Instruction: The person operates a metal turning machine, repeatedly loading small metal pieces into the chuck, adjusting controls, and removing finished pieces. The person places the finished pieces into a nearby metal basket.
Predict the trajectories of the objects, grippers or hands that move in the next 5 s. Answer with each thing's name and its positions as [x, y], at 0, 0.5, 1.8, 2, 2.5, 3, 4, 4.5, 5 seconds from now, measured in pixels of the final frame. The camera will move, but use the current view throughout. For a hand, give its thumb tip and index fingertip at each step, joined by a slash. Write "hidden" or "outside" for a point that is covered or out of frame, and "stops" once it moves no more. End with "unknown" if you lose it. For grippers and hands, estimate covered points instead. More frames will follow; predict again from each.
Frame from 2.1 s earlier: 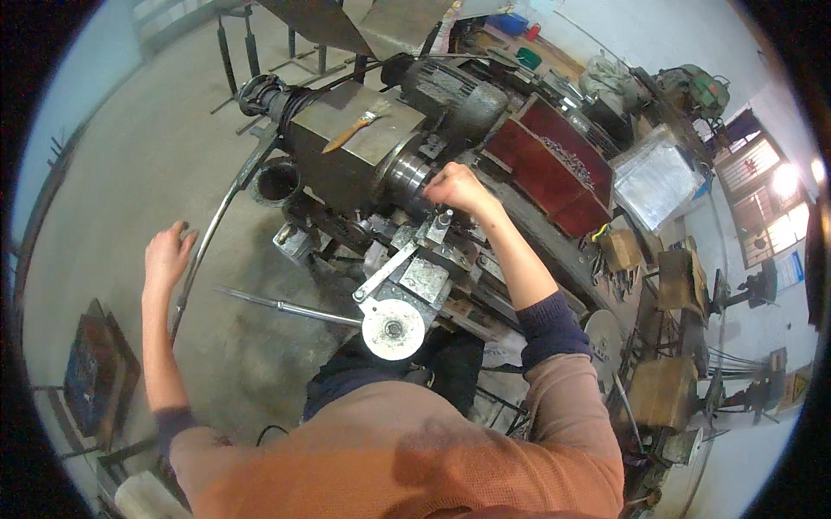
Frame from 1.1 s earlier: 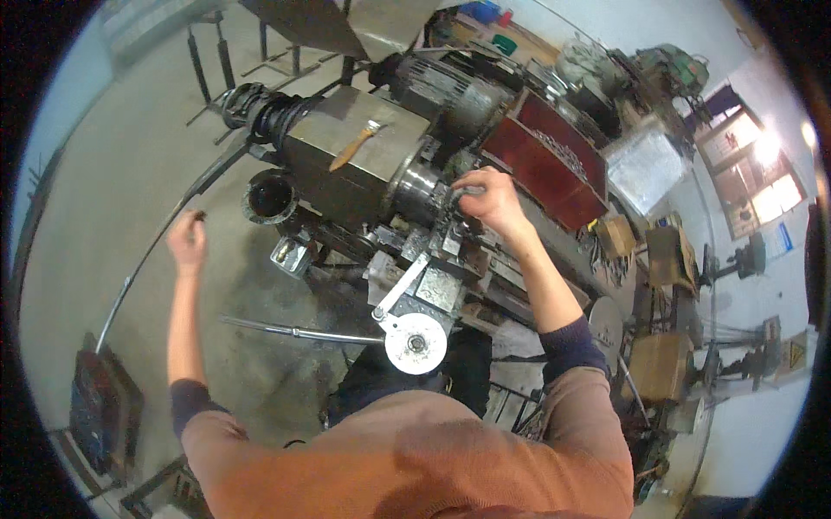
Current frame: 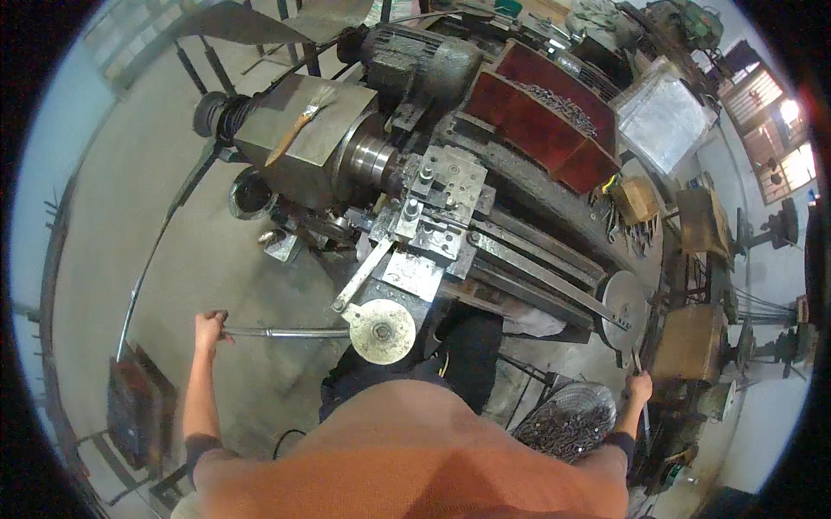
long bent steel clamping lever: [157, 244] [157, 244] [157, 244] [157, 244] [157, 244] [157, 244] [154, 253] [197, 246] [211, 244]
chrome feed lever with bright disc: [296, 333] [297, 326] [319, 286] [318, 283] [319, 283] [311, 280] stops
steel feed lever with large gray disc: [638, 363] [621, 372] [622, 372] [627, 372] [643, 350] [649, 363] stops
steel tool slide block: [432, 218] [435, 217] [440, 205] [438, 200] [440, 205] stops
small hollow metal piece: hidden hidden hidden hidden hidden hidden hidden [397, 182] [467, 309]
left hand: [224, 310]/[227, 314] [215, 287]/[215, 281] [262, 219]/[263, 219] [260, 217]/[260, 218] [259, 219]/[261, 221] [286, 241]/[276, 245] [151, 251]/[148, 253] [205, 286]/[193, 283] [459, 322]/[475, 304]
right hand: [634, 379]/[639, 378] [609, 397]/[615, 396] [609, 395]/[616, 403] [619, 389]/[627, 395] [641, 365]/[655, 362] [594, 387]/[604, 378] [395, 184]/[402, 172] [416, 210]/[405, 189] [478, 350]/[463, 324]

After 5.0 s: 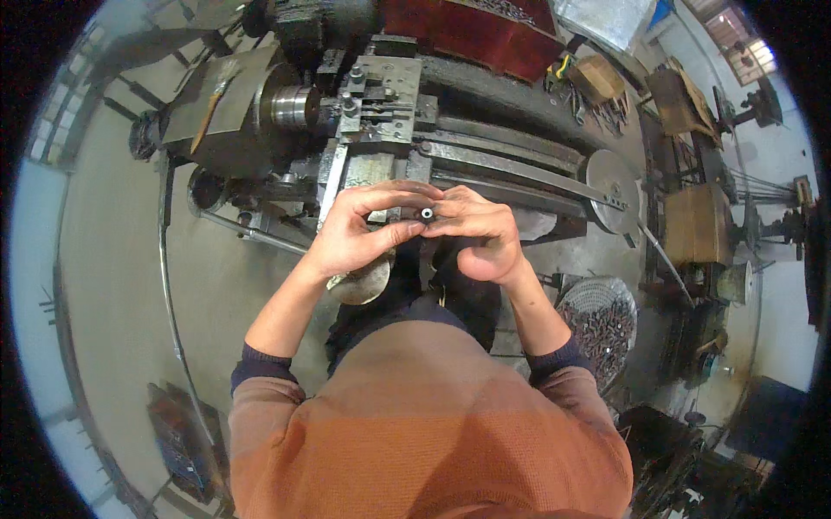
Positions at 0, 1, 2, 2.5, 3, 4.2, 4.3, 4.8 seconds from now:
long bent steel clamping lever: [162, 253] [162, 253] [162, 253] [162, 253] [162, 253] [162, 253] [162, 253] [169, 276]
small hollow metal piece: [426, 213] [423, 192] hidden hidden hidden hidden hidden hidden
small hollow metal piece: hidden hidden [585, 294] [562, 307] [574, 287] [335, 140] [335, 111] hidden
left hand: [420, 228]/[431, 204] [400, 200]/[404, 185] [281, 209]/[281, 194] [278, 204]/[273, 192] [285, 205]/[283, 196] [265, 196]/[262, 175] [201, 220]/[193, 198] [184, 302]/[176, 310]
right hand: [455, 257]/[428, 231] [451, 229]/[425, 203] [577, 298]/[583, 286] [557, 318]/[561, 307] [574, 300]/[573, 286] [354, 145]/[336, 136] [350, 124]/[338, 114] [333, 114]/[331, 106]

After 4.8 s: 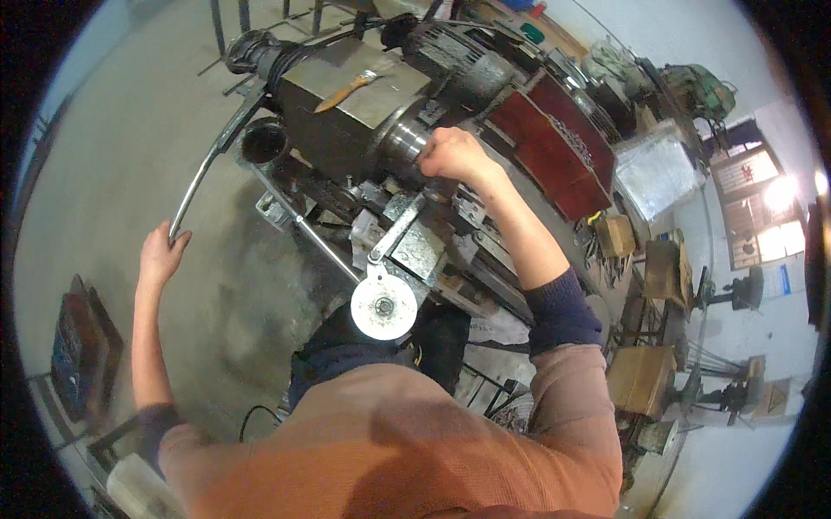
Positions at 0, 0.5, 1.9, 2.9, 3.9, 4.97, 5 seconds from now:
long bent steel clamping lever: [186, 201] [153, 165] stops
chrome feed lever with bright disc: [321, 244] [321, 244] [320, 245] [319, 247] [282, 288] stops
steel tool slide block: [441, 214] [441, 214] [456, 197] [464, 197] [457, 213] [448, 220] [448, 220]
left hand: [183, 236]/[170, 238] [130, 181]/[133, 174] [266, 162]/[259, 165] [266, 167]/[257, 164] [198, 249]/[190, 242] [263, 209]/[253, 202] [266, 207]/[256, 202]
right hand: [429, 168]/[428, 158] [436, 167]/[437, 163] [586, 402]/[590, 405] [565, 410]/[571, 415] [566, 414]/[566, 423] [558, 394]/[574, 391] [553, 397]/[568, 394]

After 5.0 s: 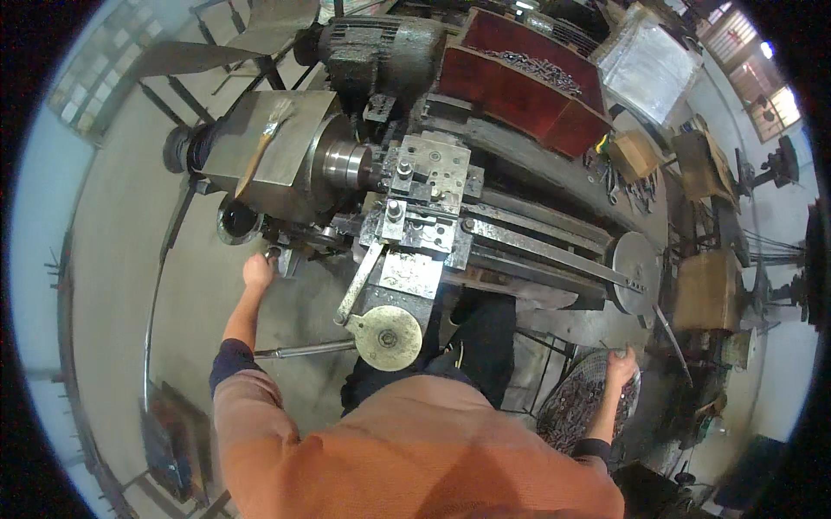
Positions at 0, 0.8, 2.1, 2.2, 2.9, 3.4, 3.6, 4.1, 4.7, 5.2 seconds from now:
long bent steel clamping lever: [160, 270] [165, 262] [176, 320] [176, 320] [191, 304] [148, 280] [150, 275] [156, 285] stops
steel feed lever with large gray disc: [666, 328] [666, 328] [666, 328] [666, 328] [666, 328] [666, 328] [666, 328] [666, 328] [667, 322] [638, 340]
left hand: [272, 263]/[262, 261] [176, 260]/[172, 253] [353, 208]/[356, 228] [346, 211]/[346, 227] [202, 332]/[200, 342] [142, 305]/[140, 300] [143, 291]/[139, 283] [268, 262]/[265, 256] [239, 329]/[237, 327] [221, 316]/[223, 314]
right hand: [615, 350]/[631, 341] [432, 172]/[422, 151] [385, 237]/[365, 227] [381, 231]/[362, 223] [383, 175]/[382, 165] [381, 169]/[390, 163] [382, 167]/[392, 162] [538, 205]/[530, 183] [660, 335]/[667, 331] [632, 364]/[635, 362]

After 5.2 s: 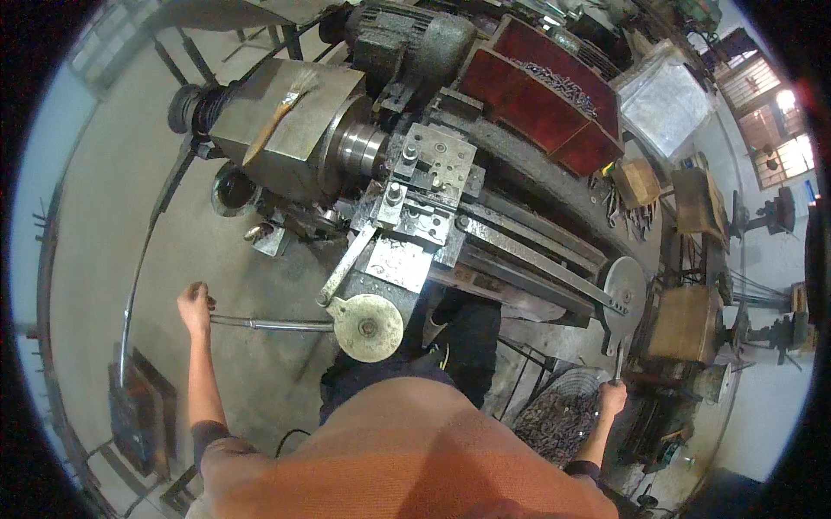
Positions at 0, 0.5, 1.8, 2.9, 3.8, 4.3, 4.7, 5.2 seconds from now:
long bent steel clamping lever: [145, 244] [145, 244] [145, 244] [145, 244] [145, 244] [143, 258] [172, 264] [168, 314]
chrome feed lever with bright disc: [279, 324] [278, 324] [296, 277] [285, 276] stops
steel feed lever with large gray disc: [618, 363] [622, 359] [637, 353] [641, 363] stops
steel tool slide block: [419, 205] [420, 204] [426, 186] stops
left hand: [202, 285]/[204, 283] [194, 290]/[197, 287] [235, 200]/[233, 199] [258, 241]/[250, 228] [234, 243]/[231, 241] [133, 272]/[138, 283] [178, 298]/[176, 313] [432, 332]/[449, 310]
right hand: [609, 386]/[613, 386] [615, 380]/[621, 381] [636, 365]/[641, 367] [602, 362]/[611, 351] [553, 233]/[550, 199] [381, 164]/[388, 153] [390, 170]/[388, 155] [465, 362]/[446, 330]

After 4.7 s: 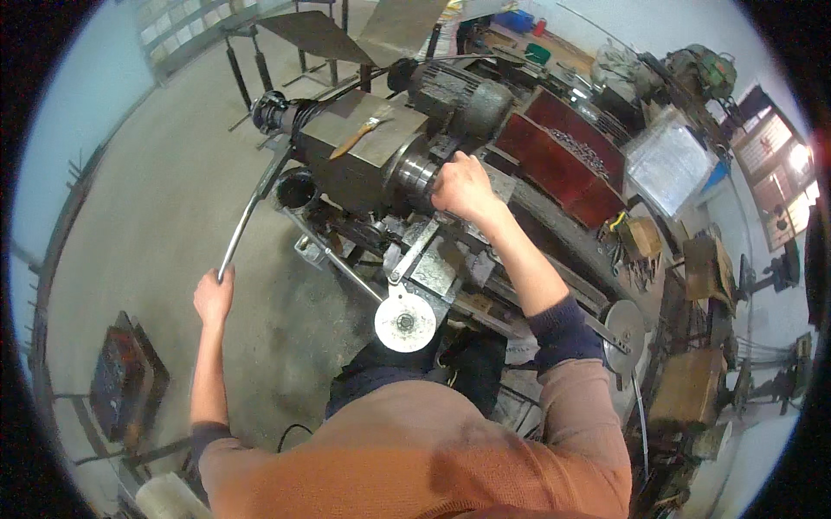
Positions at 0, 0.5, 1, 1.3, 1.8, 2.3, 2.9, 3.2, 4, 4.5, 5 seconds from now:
long bent steel clamping lever: [239, 231] [269, 239] [269, 239] [269, 239] [269, 239] [269, 239] [269, 239] [269, 239] [269, 239] [269, 239] [231, 241]
small hollow metal piece: hidden hidden hidden hidden hidden hidden hidden hidden [468, 293] [441, 196] hidden
left hand: [228, 268]/[219, 283] [470, 311]/[485, 295] [478, 319]/[490, 308] [476, 303]/[482, 294] [375, 242]/[365, 243] [361, 245]/[365, 238] [365, 254]/[366, 243] [375, 264]/[375, 257] [465, 294]/[453, 297] [329, 224]/[330, 196] [227, 280]/[220, 272]
right hand: [444, 197]/[444, 186] [491, 345]/[478, 317] [490, 356]/[480, 325] [500, 340]/[489, 315] [584, 199]/[588, 174] [542, 382]/[551, 371] [582, 430]/[586, 431] [589, 427]/[595, 428] [471, 332]/[466, 305] [449, 209]/[446, 197] [441, 196]/[442, 190]

